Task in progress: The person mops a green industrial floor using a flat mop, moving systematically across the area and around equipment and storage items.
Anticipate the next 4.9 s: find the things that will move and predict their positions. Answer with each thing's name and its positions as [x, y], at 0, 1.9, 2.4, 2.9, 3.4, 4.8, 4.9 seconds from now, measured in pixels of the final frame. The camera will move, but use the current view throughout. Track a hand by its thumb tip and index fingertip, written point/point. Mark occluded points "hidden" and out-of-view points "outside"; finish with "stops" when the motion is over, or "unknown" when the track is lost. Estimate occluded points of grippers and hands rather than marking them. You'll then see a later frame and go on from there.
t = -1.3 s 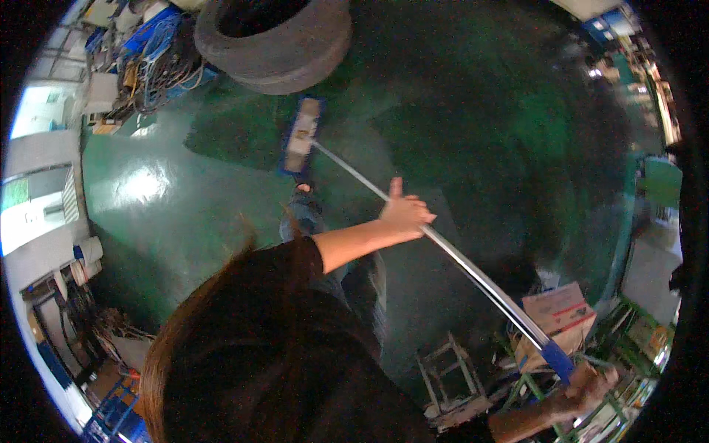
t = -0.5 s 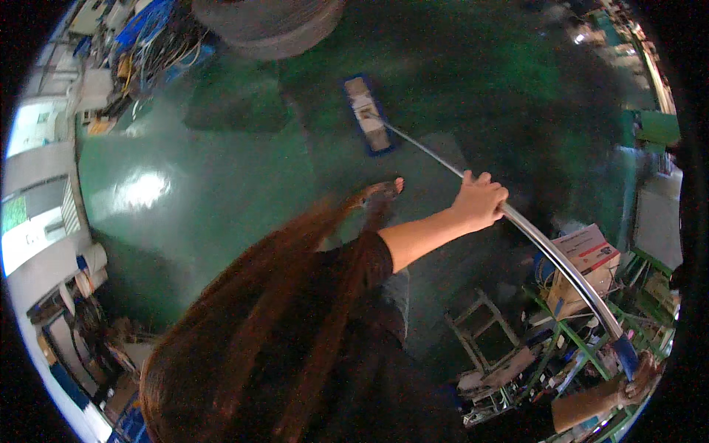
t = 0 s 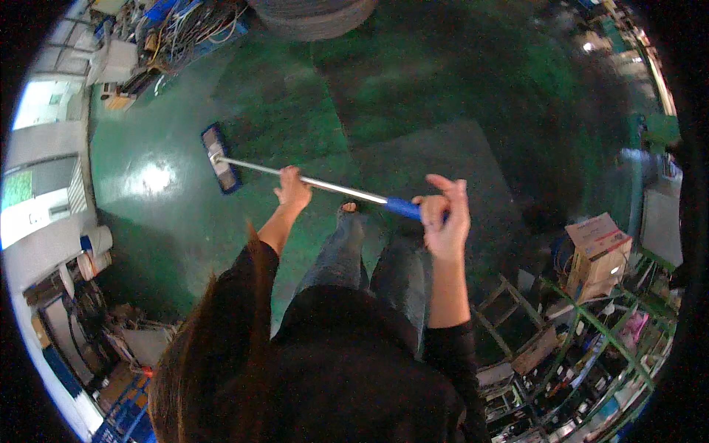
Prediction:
flat mop with metal pole and blue grip: [310, 182] [390, 276] [357, 340] [420, 414] [372, 386] [254, 294] [246, 275]
left hand: [309, 185]/[300, 170] [401, 313]/[407, 305] [355, 334]/[371, 328] [417, 405]/[426, 404] [368, 412]/[373, 408] [282, 325]/[284, 316] [275, 312]/[277, 303]
right hand: [469, 189]/[436, 183] outside/[488, 441] outside outside outside [280, 429]/[290, 428] [268, 418]/[279, 416]

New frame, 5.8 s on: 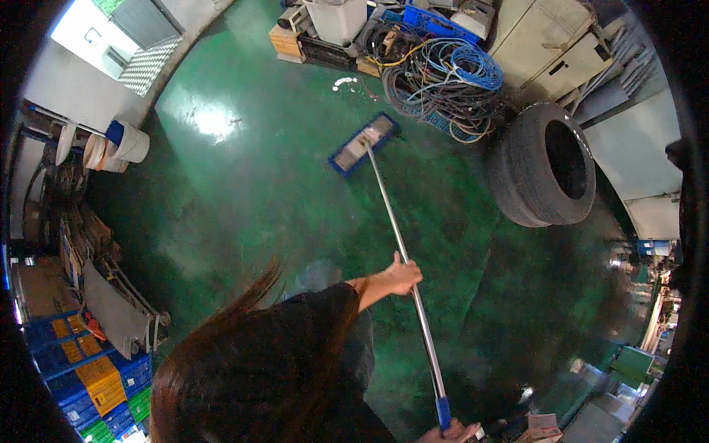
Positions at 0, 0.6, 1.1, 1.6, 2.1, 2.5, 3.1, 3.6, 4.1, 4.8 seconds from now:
flat mop with metal pole and blue grip: [399, 241] [355, 142] [326, 106] [409, 159] [464, 233] [383, 155] [329, 124] [326, 104] [332, 120] [335, 120]
left hand: [405, 289]/[412, 281] [367, 194]/[372, 188] [336, 155]/[342, 146] [429, 218]/[438, 217] [481, 290]/[481, 285] [398, 206]/[396, 203] [326, 172]/[340, 169] [324, 154]/[335, 152] [329, 175]/[342, 172] [335, 178]/[346, 175]
right hand: [464, 429]/[473, 425] [470, 327]/[475, 324] [457, 225]/[458, 219] [563, 360]/[573, 351] unknown

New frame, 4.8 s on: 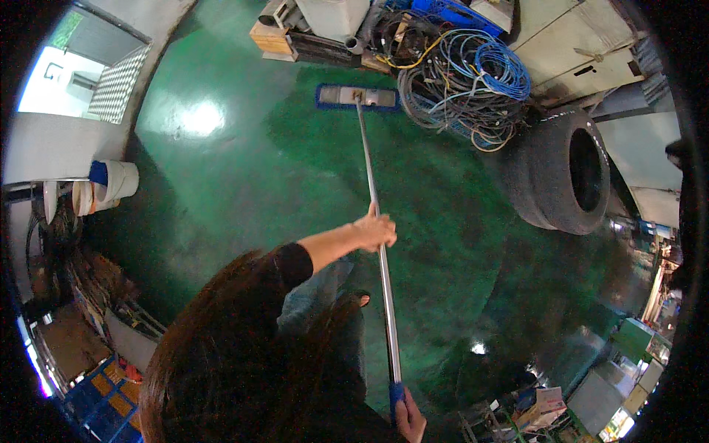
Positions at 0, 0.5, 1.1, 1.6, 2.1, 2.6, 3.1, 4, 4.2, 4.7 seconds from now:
flat mop with metal pole and blue grip: [372, 193] [411, 260] [307, 156] [339, 175] [471, 369] [467, 388] [265, 296] [363, 427] outside [360, 439]
left hand: [372, 247]/[385, 244] [436, 303]/[436, 297] [346, 185]/[349, 182] [332, 169]/[331, 162] [482, 394]/[480, 388] [470, 416]/[473, 410] [311, 304]/[309, 298] outside outside outside
right hand: [397, 404]/[398, 393] [507, 419]/[511, 408] [507, 285]/[509, 280] [483, 273]/[481, 261] outside unknown

